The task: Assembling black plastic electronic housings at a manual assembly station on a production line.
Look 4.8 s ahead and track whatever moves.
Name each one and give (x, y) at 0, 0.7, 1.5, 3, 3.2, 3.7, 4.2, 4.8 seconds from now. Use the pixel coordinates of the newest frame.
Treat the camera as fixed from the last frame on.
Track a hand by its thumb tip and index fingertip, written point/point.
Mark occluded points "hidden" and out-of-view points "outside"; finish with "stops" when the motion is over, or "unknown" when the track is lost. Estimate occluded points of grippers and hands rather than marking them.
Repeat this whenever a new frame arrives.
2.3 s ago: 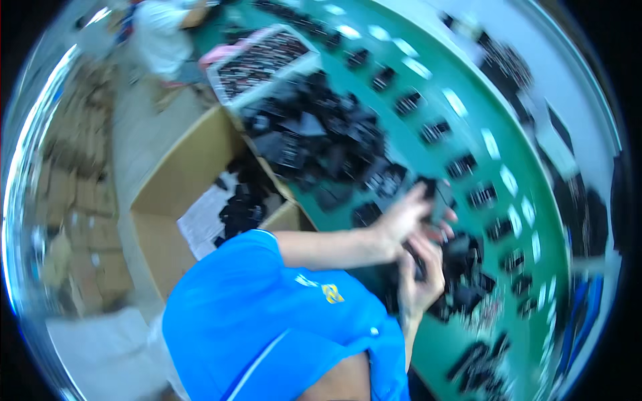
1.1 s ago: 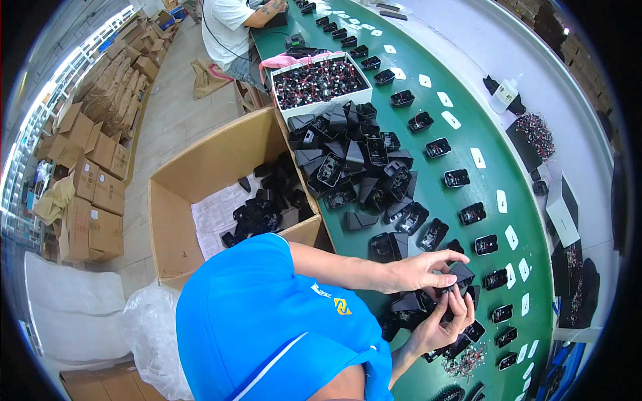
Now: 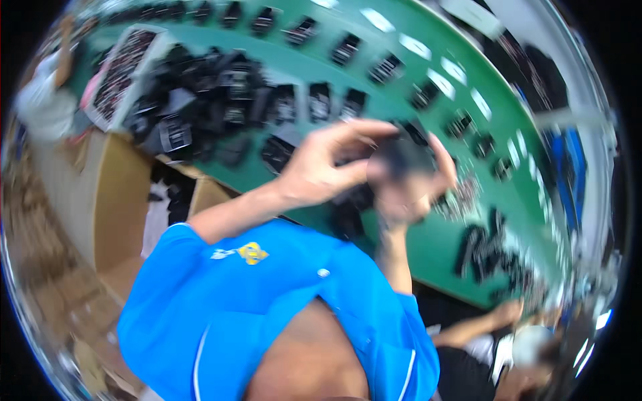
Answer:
black plastic housing: (403, 155) (460, 157) (522, 198) (521, 190) stops
black plastic housing: (352, 106) (352, 106) (352, 106) (352, 106) (352, 106) (352, 106) (341, 113) (335, 116)
small wired component: hidden hidden hidden hidden hidden hidden (393, 121) (403, 100)
left hand: (377, 175)/(390, 130) (410, 158)/(413, 126) (120, 69)/(108, 64) (103, 44)/(110, 35) (274, 40)/(282, 33) (374, 113)/(375, 105) (346, 111)/(358, 101) (336, 109)/(340, 101)
right hand: (383, 157)/(395, 145) (398, 161)/(412, 159) (506, 204)/(511, 198) (471, 222)/(477, 220) (449, 179)/(470, 170) (385, 131)/(390, 112) (388, 124)/(389, 116) (391, 105)/(393, 95)

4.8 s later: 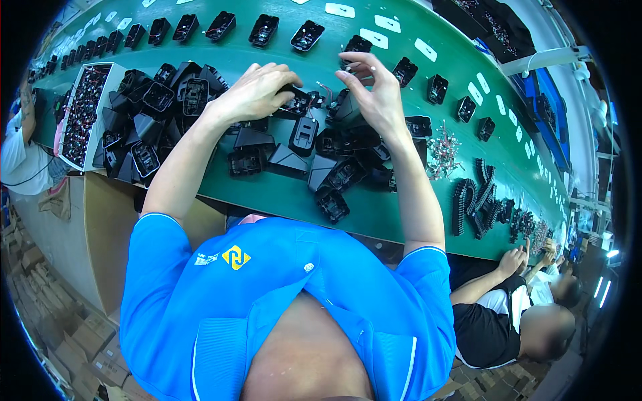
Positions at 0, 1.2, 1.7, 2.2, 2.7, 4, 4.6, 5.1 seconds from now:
black plastic housing: (292, 102) (277, 71) (274, 80) (288, 59) (344, 82) (360, 114) (424, 92) (497, 134)
small wired component: (353, 68) (374, 103) (378, 107) (376, 114) (356, 118) hidden hidden hidden
left hand: (289, 94)/(291, 86) (259, 67)/(279, 53) (268, 87)/(285, 67) (287, 70)/(285, 45) (311, 80)/(341, 67) (354, 138)/(358, 90) (347, 127)/(338, 79) (235, 128)/(236, 103)
right hand: (342, 76)/(342, 66) (379, 109)/(381, 99) (382, 115)/(385, 108) (380, 120)/(384, 113) (352, 123)/(363, 120) (347, 123)/(356, 120) (391, 110)/(408, 104) (487, 144)/(494, 140)

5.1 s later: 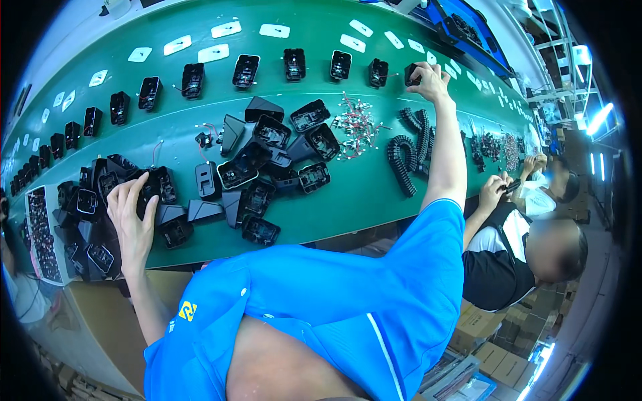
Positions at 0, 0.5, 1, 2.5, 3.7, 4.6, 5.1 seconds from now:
black plastic housing: (412, 75) (411, 79) (381, 77) stops
black plastic housing: (162, 185) (165, 184) (107, 209) (174, 169) (224, 155) (419, 82) (410, 82)
black plastic housing: (144, 193) (144, 193) (144, 193) (144, 193) (144, 193) (144, 189) (146, 172)
small wired component: (155, 160) (155, 160) (154, 168) (188, 188) hidden hidden hidden
left hand: (152, 201)/(143, 180) (162, 185)/(153, 172) (112, 206)/(112, 194) (167, 178)/(165, 143) (218, 180)/(203, 138) (137, 184)/(133, 174) (142, 166)/(138, 145)
right hand: (409, 90)/(415, 82) (399, 76)/(405, 67) (161, 160)/(151, 154) (198, 184)/(194, 186) (221, 185)/(232, 172) (416, 97)/(420, 88) (229, 121)/(220, 102)

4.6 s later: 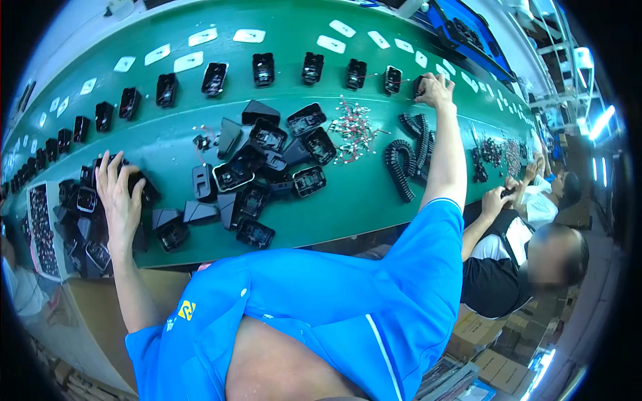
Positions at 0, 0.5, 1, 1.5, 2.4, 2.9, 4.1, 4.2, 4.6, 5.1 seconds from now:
black plastic housing: (421, 87) (396, 84) stops
black plastic housing: (143, 187) (138, 175) (126, 191) (131, 182) (141, 173) (167, 166) (433, 74) (441, 87) (428, 91) (371, 100)
black plastic housing: (167, 217) (167, 217) (167, 217) (167, 217) (167, 217) (167, 217) (167, 217) (167, 217) (172, 206) (171, 181)
small wired component: (202, 142) (202, 142) (193, 133) (165, 137) (193, 188) (200, 170) hidden hidden hidden hidden
left hand: (136, 183)/(133, 173) (141, 165)/(138, 144) (134, 177)/(130, 156) (139, 170)/(136, 150) (147, 159)/(153, 127) (181, 156)/(189, 129) (166, 216)/(149, 190) (168, 226)/(154, 203) (174, 208)/(163, 187) (167, 182)/(164, 166)
right hand: (419, 103)/(423, 93) (227, 122)/(218, 104) (193, 128)/(186, 118) (168, 146)/(166, 131) (195, 203)/(191, 195) (212, 174)/(205, 169) (425, 85)/(429, 75) (437, 96)/(439, 87) (428, 105)/(428, 95) (246, 105)/(234, 86)

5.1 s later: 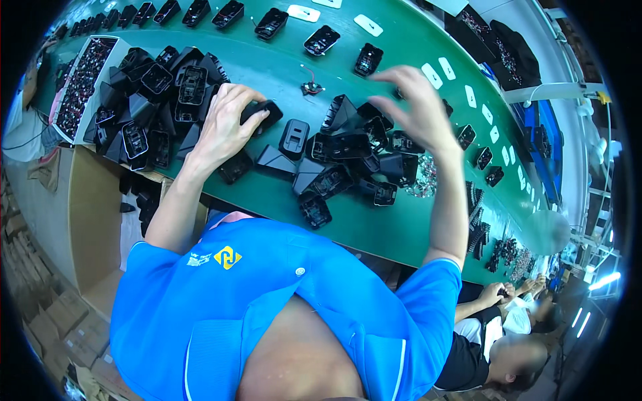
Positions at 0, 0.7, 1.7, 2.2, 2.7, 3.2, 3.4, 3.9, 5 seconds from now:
black plastic housing: (261, 115) (262, 90) (270, 82) (306, 84) (319, 92) (326, 95) (319, 92) (334, 97) (520, 161)
small wired component: (312, 88) (315, 88) (320, 81) (299, 104) (313, 106) (320, 109) (318, 105) hidden hidden
left hand: (257, 114)/(263, 98) (249, 94)/(263, 84) (265, 79)/(283, 71) (277, 85)/(296, 53) (294, 92)/(305, 60) (301, 97)/(313, 66) (297, 95)/(310, 70) (320, 116)/(318, 74) (236, 122)/(242, 92)
right hand: (376, 100)/(377, 77) (315, 93)/(310, 84) (315, 81)/(315, 79) (287, 109)/(296, 110) (310, 103)/(318, 108) (316, 116)/(321, 115) (321, 114)/(324, 113) (330, 118)/(331, 112) (509, 168)/(515, 164)

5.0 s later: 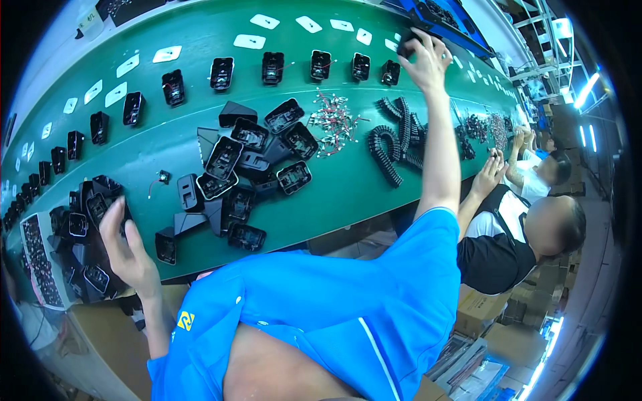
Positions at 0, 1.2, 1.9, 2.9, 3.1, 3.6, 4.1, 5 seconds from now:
black plastic housing: (408, 43) (398, 77) stops
black plastic housing: (167, 246) (126, 225) (139, 192) (204, 157) (206, 151) (422, 63) (425, 83) (180, 365)
small wired component: (162, 177) (151, 180) (137, 206) hidden hidden hidden hidden hidden
left hand: (131, 225)/(120, 201) (128, 219)/(122, 197) (138, 192)/(140, 158) (205, 194)/(189, 155) (203, 184)/(192, 150) (145, 192)/(141, 170) (114, 275)/(107, 264) (145, 312)/(147, 314)
right hand: (403, 56)/(406, 49) (167, 175)/(163, 163) (168, 195)/(157, 190) (211, 174)/(213, 169) (215, 187)/(217, 175) (417, 71)/(419, 63) (413, 86)/(410, 76) (135, 351)/(130, 350)

